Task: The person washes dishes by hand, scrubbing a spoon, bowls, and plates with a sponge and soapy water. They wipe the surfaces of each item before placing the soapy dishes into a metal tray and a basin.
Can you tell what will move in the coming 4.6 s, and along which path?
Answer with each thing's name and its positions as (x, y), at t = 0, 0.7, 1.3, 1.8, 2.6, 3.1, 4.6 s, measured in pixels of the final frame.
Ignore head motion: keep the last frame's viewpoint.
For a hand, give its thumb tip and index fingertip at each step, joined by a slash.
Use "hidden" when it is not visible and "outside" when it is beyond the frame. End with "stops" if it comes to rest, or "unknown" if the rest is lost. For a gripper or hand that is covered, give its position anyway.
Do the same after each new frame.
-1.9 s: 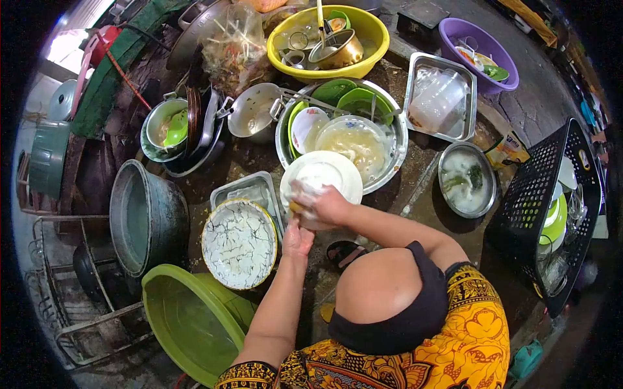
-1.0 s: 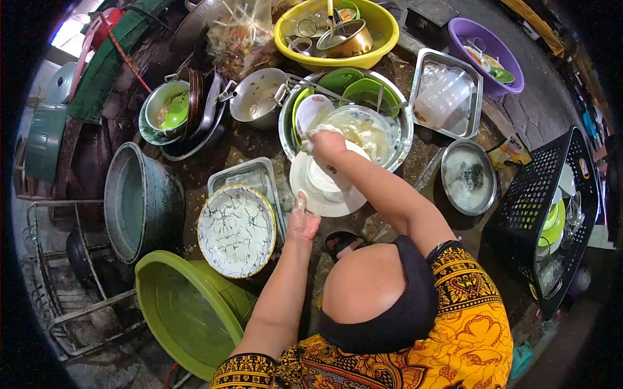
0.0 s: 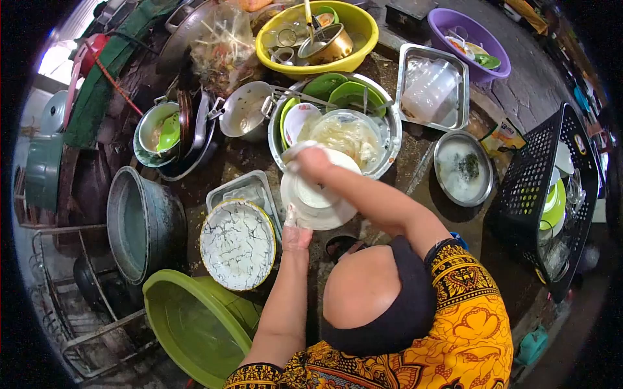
white dish with orange patterned rim: (320, 189) (269, 199) (304, 186) (312, 188) stops
yellow soapy sponge: (300, 156) (296, 190) (314, 217) (309, 213) (303, 169) (313, 179) (318, 203)
left hand: (292, 205)/(301, 197) (242, 190)/(257, 179) (276, 201)/(280, 193) (282, 202)/(286, 197) (278, 199)/(290, 195) (289, 205)/(290, 198) (296, 205)/(290, 197)
right hand: (298, 168)/(292, 162) (297, 209)/(284, 184) (321, 229)/(308, 213) (318, 219)/(305, 211) (305, 178)/(301, 180) (315, 188)/(314, 187) (332, 215)/(315, 195)

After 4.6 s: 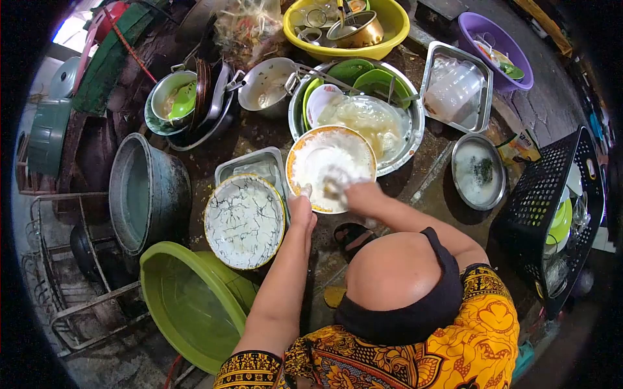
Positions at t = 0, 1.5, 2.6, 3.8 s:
white dish with orange patterned rim: (331, 168) (329, 167) (286, 171) (245, 212)
yellow soapy sponge: (334, 187) (336, 192) (337, 186) (386, 130)
white plate with blue flowers: (369, 127) (369, 127) (369, 127) (357, 136)
left hand: (311, 186)/(306, 177) (302, 186)/(301, 179) (259, 190)/(255, 181) (236, 260)/(227, 255)
right hand: (347, 200)/(332, 177) (340, 200)/(329, 186) (343, 203)/(331, 187) (388, 122)/(391, 125)

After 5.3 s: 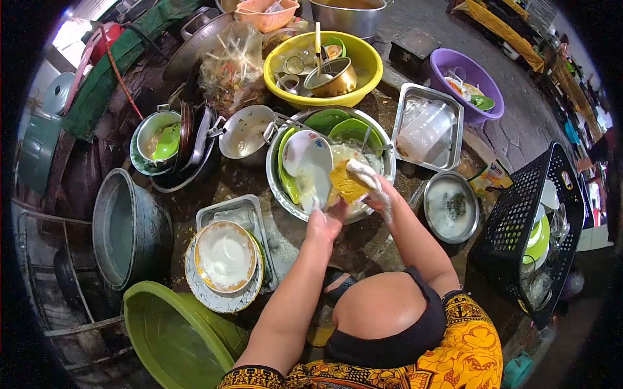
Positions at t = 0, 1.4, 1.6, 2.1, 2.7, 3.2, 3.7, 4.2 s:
yellow soapy sponge: (349, 181) (314, 203) (314, 203) (308, 187) (311, 191) (315, 209) (308, 215) (302, 194)
white plate with blue flowers: (312, 172) (299, 217) stops
left hand: (317, 196)/(333, 193) (283, 235)/(272, 225) (283, 236)/(272, 226) (284, 234)/(273, 223) (273, 229)/(277, 223) (276, 234)/(284, 229) (277, 235)/(282, 228) (274, 236)/(280, 232)
right hand: (357, 167)/(346, 165) (317, 164)/(311, 154) (354, 153)/(354, 145) (314, 210)/(300, 194) (309, 214)/(298, 197) (311, 224)/(303, 211) (314, 230)/(309, 225) (304, 209)/(298, 195)

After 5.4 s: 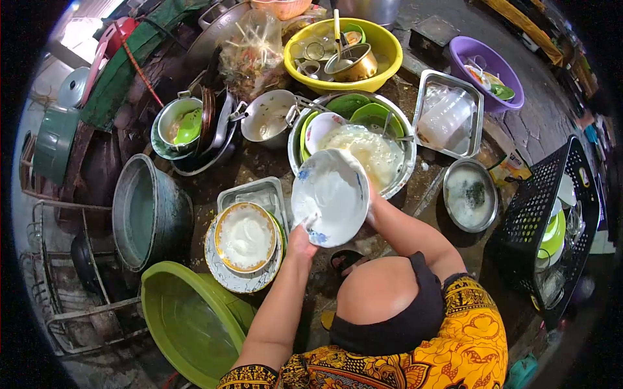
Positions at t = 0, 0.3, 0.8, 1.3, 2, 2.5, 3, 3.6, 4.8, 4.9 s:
yellow soapy sponge: (339, 202) (344, 210) (391, 131) (417, 138) (327, 218) (321, 220) (333, 231) (327, 195) (338, 183) (329, 192)
white plate with blue flowers: (330, 197) (299, 192) (236, 236) (240, 242) (244, 236) stops
pair of metal spoons: hidden hidden hidden (420, 120) (307, 207) (307, 196) (312, 214) (320, 216) (331, 211) (326, 213)
left hand: (316, 215)/(313, 206) (281, 211)/(278, 204) (222, 255)/(222, 252) (232, 267)/(230, 266) (321, 219)/(330, 217) (318, 214)/(322, 208) (316, 222)/(321, 220) (329, 229)/(329, 231) (319, 230)/(318, 229) (317, 230)/(318, 224)
right hand: (350, 170)/(335, 168) (338, 194)/(325, 196) (385, 137)/(384, 127) (407, 147)/(407, 149) (329, 232)/(330, 226) (324, 230)/(322, 218) (341, 243)/(321, 229) (331, 202)/(322, 193) (332, 184)/(341, 176) (325, 202)/(328, 187)

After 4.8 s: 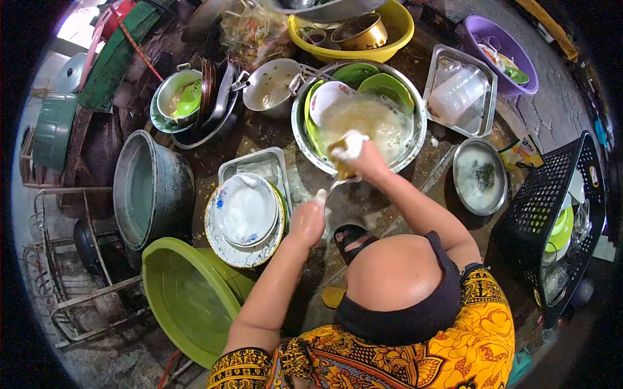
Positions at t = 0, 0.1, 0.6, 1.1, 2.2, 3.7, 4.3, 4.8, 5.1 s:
yellow soapy sponge: (344, 154) (333, 163) (335, 149) (328, 93) (328, 107) (470, 176) (465, 158) (223, 265) (255, 244)
pair of metal spoons: (335, 184) (330, 186) (305, 193) (239, 230) (241, 213) stops
small white bowl with red flowers: (330, 101) (330, 101) (330, 101) (327, 107) (335, 117) (272, 243) (255, 261) (250, 251) (256, 258)
left hand: (323, 204)/(321, 202) (320, 203)/(321, 197) (286, 214)/(288, 209) (233, 241)/(230, 235) (268, 238)/(267, 226) (248, 250)/(255, 238) (246, 282)/(240, 262) (223, 267)/(234, 251) (228, 268)/(238, 254)
right hand: (337, 155)/(346, 147) (329, 173)/(332, 158) (335, 159)/(338, 147) (328, 104)/(328, 103) (326, 119)/(328, 116) (464, 180)/(477, 170) (461, 164)/(473, 143) (235, 278)/(220, 261) (266, 263)/(250, 243)

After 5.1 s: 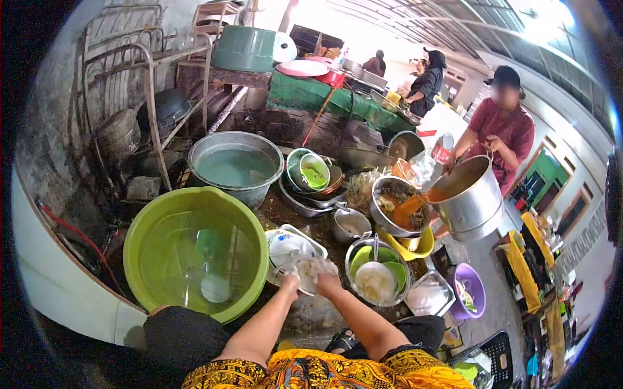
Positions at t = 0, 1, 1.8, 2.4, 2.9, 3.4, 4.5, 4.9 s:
yellow soapy sponge: (317, 269) (316, 276) (341, 276) (327, 286) (324, 286) (322, 287) (307, 278) (339, 274)
small white bowl with red flowers: (309, 275) (324, 305) (315, 278) (316, 267) (319, 275) (306, 271) (290, 257) (298, 255)
left hand: (294, 264)/(300, 265) (317, 289)/(320, 282) (305, 263)/(306, 259) (302, 261)/(302, 255) (309, 272)/(309, 267) (290, 269)/(291, 263) (283, 273)/(275, 264) (282, 271)/(281, 267)
right hand: (310, 283)/(311, 267) (316, 278)/(322, 264) (331, 278)/(332, 272) (325, 277)/(322, 274) (338, 266)/(326, 262) (325, 274)/(318, 278) (301, 281)/(302, 277) (343, 270)/(339, 270)

